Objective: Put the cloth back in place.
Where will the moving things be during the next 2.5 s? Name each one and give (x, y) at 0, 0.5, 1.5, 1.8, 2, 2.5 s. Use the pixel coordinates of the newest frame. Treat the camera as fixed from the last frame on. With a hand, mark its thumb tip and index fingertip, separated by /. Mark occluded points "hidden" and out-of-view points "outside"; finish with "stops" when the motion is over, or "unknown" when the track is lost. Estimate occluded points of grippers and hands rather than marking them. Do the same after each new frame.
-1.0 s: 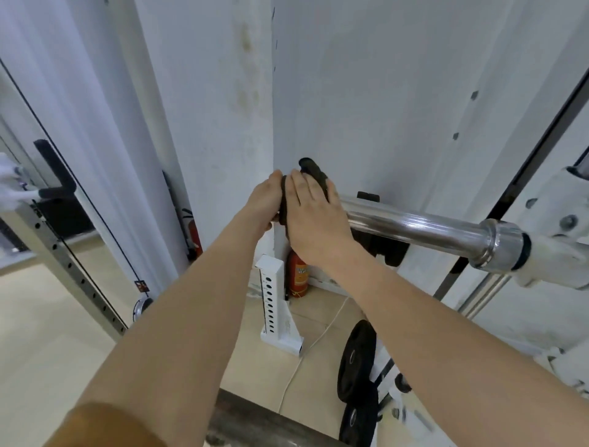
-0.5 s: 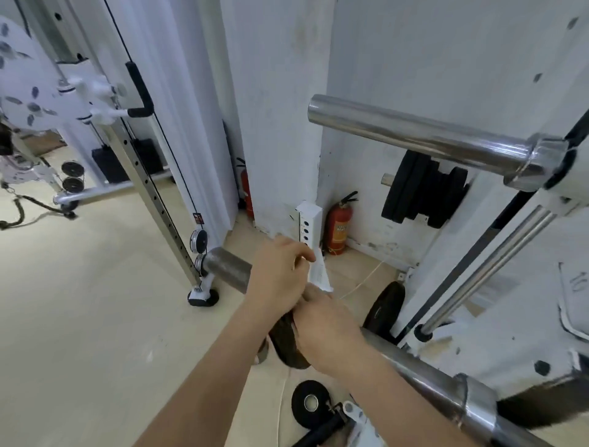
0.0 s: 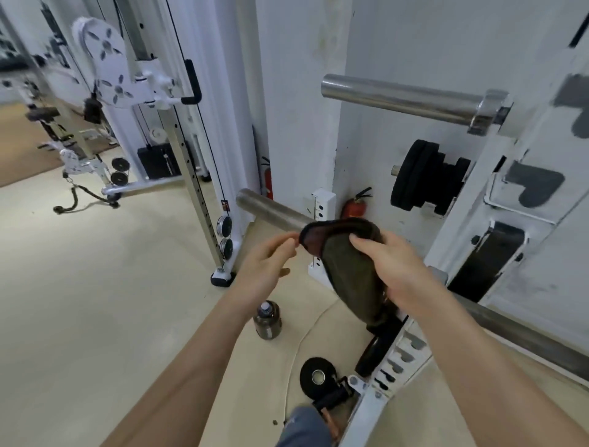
dark brown cloth: (350, 263) (250, 277) (200, 145) (249, 157) (270, 161) (315, 157)
left hand: (294, 238)/(303, 232) (250, 198)/(270, 220) (175, 115)/(177, 118) (227, 135)/(226, 135) (256, 139)/(256, 145) (301, 153)/(310, 145)
right hand: (348, 233)/(340, 234) (275, 235)/(272, 239) (234, 148)/(234, 148) (277, 163)/(280, 166) (294, 169)/(293, 171) (328, 163)/(334, 160)

